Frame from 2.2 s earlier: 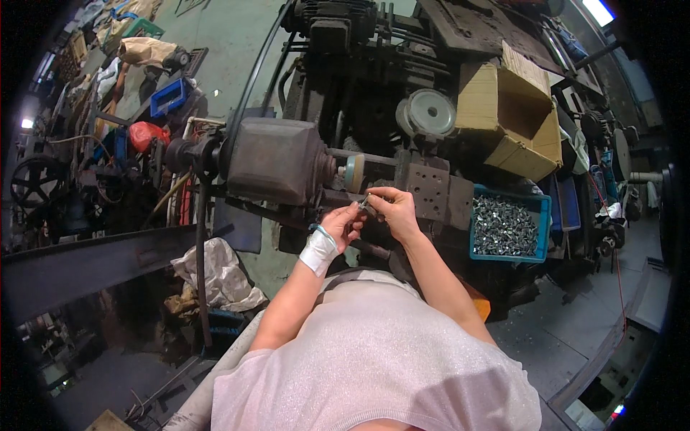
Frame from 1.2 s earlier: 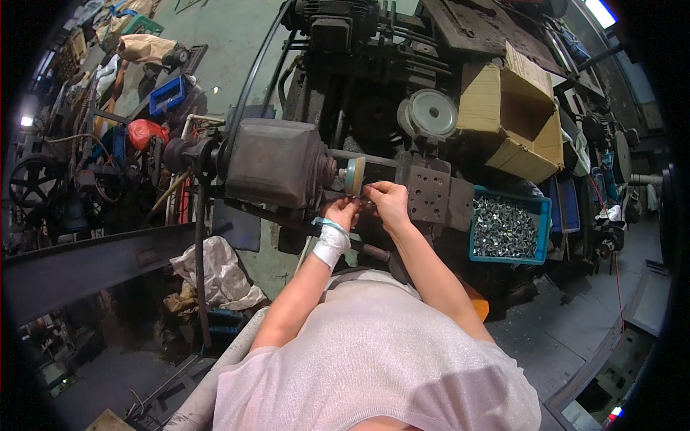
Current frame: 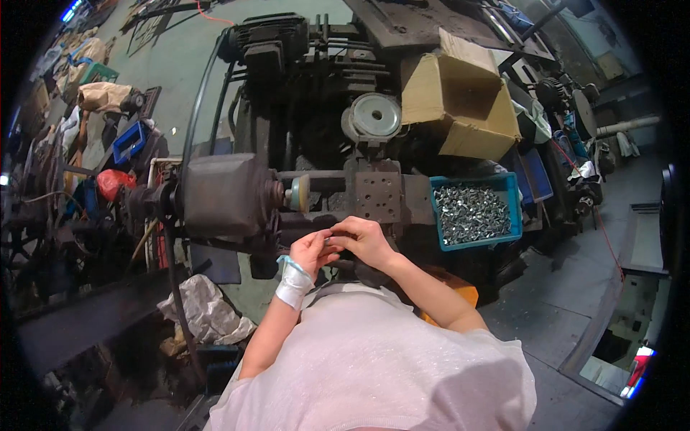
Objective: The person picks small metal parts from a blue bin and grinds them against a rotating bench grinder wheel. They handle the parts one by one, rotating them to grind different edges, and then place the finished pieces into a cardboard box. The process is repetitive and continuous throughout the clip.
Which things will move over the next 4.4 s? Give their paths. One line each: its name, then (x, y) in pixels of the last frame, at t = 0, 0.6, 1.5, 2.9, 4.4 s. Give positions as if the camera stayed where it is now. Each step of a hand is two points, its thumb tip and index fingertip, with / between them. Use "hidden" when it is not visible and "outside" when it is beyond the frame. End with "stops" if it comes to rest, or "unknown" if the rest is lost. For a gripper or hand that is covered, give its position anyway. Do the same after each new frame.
small silver metal part: (328, 236) (321, 228) (314, 215) (444, 115) hidden
left hand: (321, 233)/(330, 233) (319, 232)/(321, 230) (311, 221)/(316, 220) (304, 235)/(308, 237) (291, 253)/(294, 253)
right hand: (339, 237)/(337, 230) (328, 220)/(327, 220) (322, 209)/(322, 208) (454, 115)/(454, 111) (448, 205)/(457, 193)

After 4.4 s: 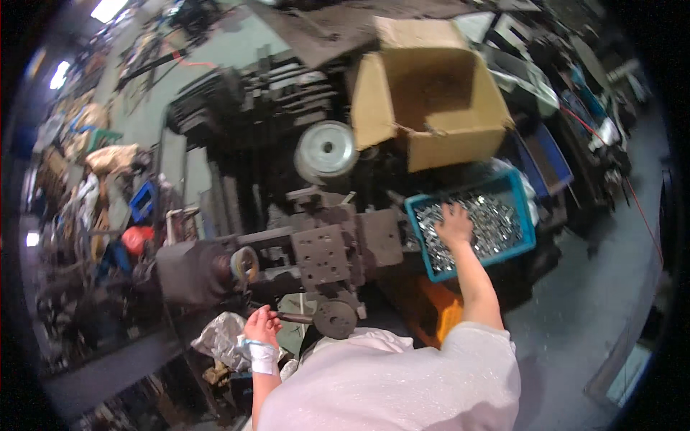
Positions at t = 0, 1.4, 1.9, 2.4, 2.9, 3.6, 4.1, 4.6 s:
handful of small silver metal parts: hidden (483, 231) (299, 311) (275, 324) (274, 327) (280, 329) hidden hidden
small silver metal part: hidden hidden hidden hidden hidden (280, 306) (280, 298) (274, 276)
left hand: (261, 310)/(266, 308) (270, 306)/(276, 304) (285, 288)/(316, 294) (274, 301)/(283, 298) (262, 308)/(270, 314) (277, 313)/(283, 304) (283, 304)/(285, 299) (275, 280)/(278, 277)
right hand: (439, 223)/(448, 206) (491, 218)/(484, 214) (306, 317)/(295, 310) (268, 340)/(258, 332) (285, 306)/(283, 300) (279, 302)/(279, 296) (282, 294)/(283, 291) (276, 268)/(278, 269)

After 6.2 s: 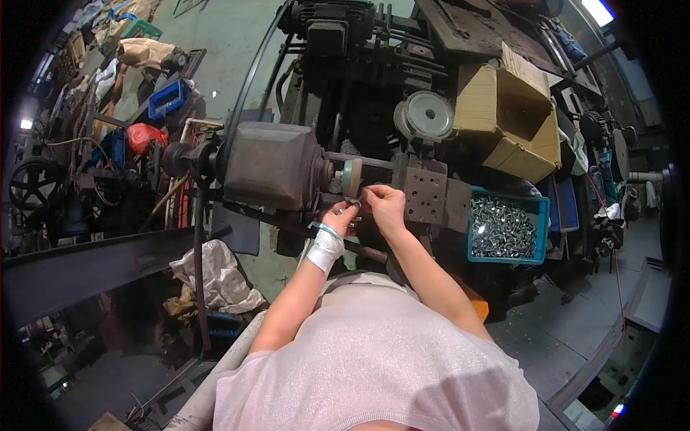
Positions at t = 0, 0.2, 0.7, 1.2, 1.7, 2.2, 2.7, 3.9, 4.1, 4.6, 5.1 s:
small silver metal part: hidden hidden (353, 220) (360, 214) (356, 201) (354, 201) (358, 208) hidden hidden hidden hidden
left hand: (357, 205)/(354, 205) (355, 203)/(352, 203) (342, 206)/(356, 212) (357, 219)/(357, 216) (354, 203)/(353, 205) (353, 204)/(352, 204) (354, 210)/(353, 211) (337, 204)/(356, 221) (343, 204)/(359, 226) (356, 217)/(357, 216) (357, 202)/(360, 206)
right hand: (366, 191)/(364, 192) (365, 190)/(363, 190) (363, 219)/(363, 217) (368, 211)/(367, 207) (363, 194)/(363, 193) (363, 194)/(363, 192) (366, 202)/(365, 200) (357, 230)/(352, 219) (358, 230)/(354, 221) (364, 207)/(364, 207) (363, 191)/(362, 193)

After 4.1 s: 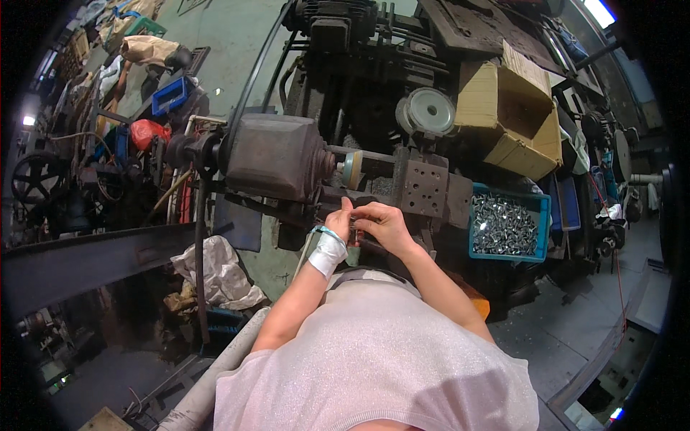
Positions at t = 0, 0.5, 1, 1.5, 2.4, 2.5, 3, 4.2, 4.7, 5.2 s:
small silver metal part: hidden hidden hidden hidden hidden hidden hidden (361, 190) (369, 206) (369, 207)
left hand: (345, 197)/(361, 219) (358, 210)/(358, 209) (359, 195)/(361, 199) (352, 202)/(358, 209) (357, 196)/(358, 198) (357, 195)/(357, 198) (341, 195)/(355, 204) (359, 195)/(361, 201) (363, 207)/(367, 213) (364, 208)/(365, 210)
right hand: (360, 222)/(356, 213) (366, 200)/(365, 200) (365, 184)/(364, 187) (370, 191)/(367, 189) (364, 183)/(363, 184) (364, 184)/(363, 183) (354, 219)/(353, 214) (366, 185)/(365, 184) (374, 202)/(371, 198) (374, 202)/(373, 201)

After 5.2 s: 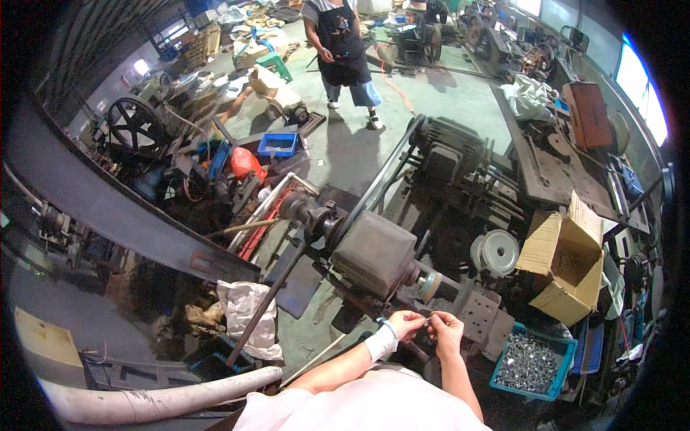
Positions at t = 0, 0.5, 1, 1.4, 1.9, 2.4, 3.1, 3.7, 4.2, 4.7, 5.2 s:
small silver metal part: (428, 319) (429, 320) (429, 321) (430, 322) (429, 322) (429, 324) (429, 327) (428, 329) stops
left hand: (423, 318)/(423, 320) (426, 322)/(426, 324) (426, 323)/(426, 325) (426, 324)/(426, 326) (426, 324)/(426, 327) (426, 325)/(426, 327) (426, 329)/(426, 331) (425, 332)/(424, 332) stops

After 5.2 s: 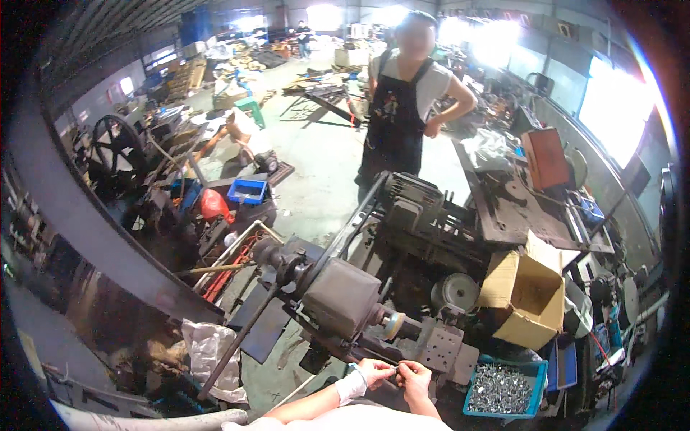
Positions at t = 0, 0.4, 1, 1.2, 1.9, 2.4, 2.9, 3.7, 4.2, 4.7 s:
small silver metal part: (397, 367) (412, 366) (424, 360) (428, 364) (439, 361) (454, 367) (455, 368) (456, 369) (453, 368) (451, 367)
left hand: (393, 371)/(394, 371) (331, 359)/(338, 353) (208, 258)/(202, 234) (223, 255)/(219, 232) (188, 121)/(172, 105) (179, 111)/(156, 96) (167, 108)/(145, 92) (172, 111)/(155, 91) (173, 94)/(152, 79) (173, 82)/(164, 77)
right hand: (402, 365)/(401, 364) (419, 361)/(417, 360) (433, 357)/(431, 358) (437, 361)/(435, 361) (448, 357)/(446, 358) (461, 364)/(459, 361) (472, 371)/(461, 363) (461, 366)/(459, 363) (461, 368)/(460, 366) (458, 363)/(456, 363)

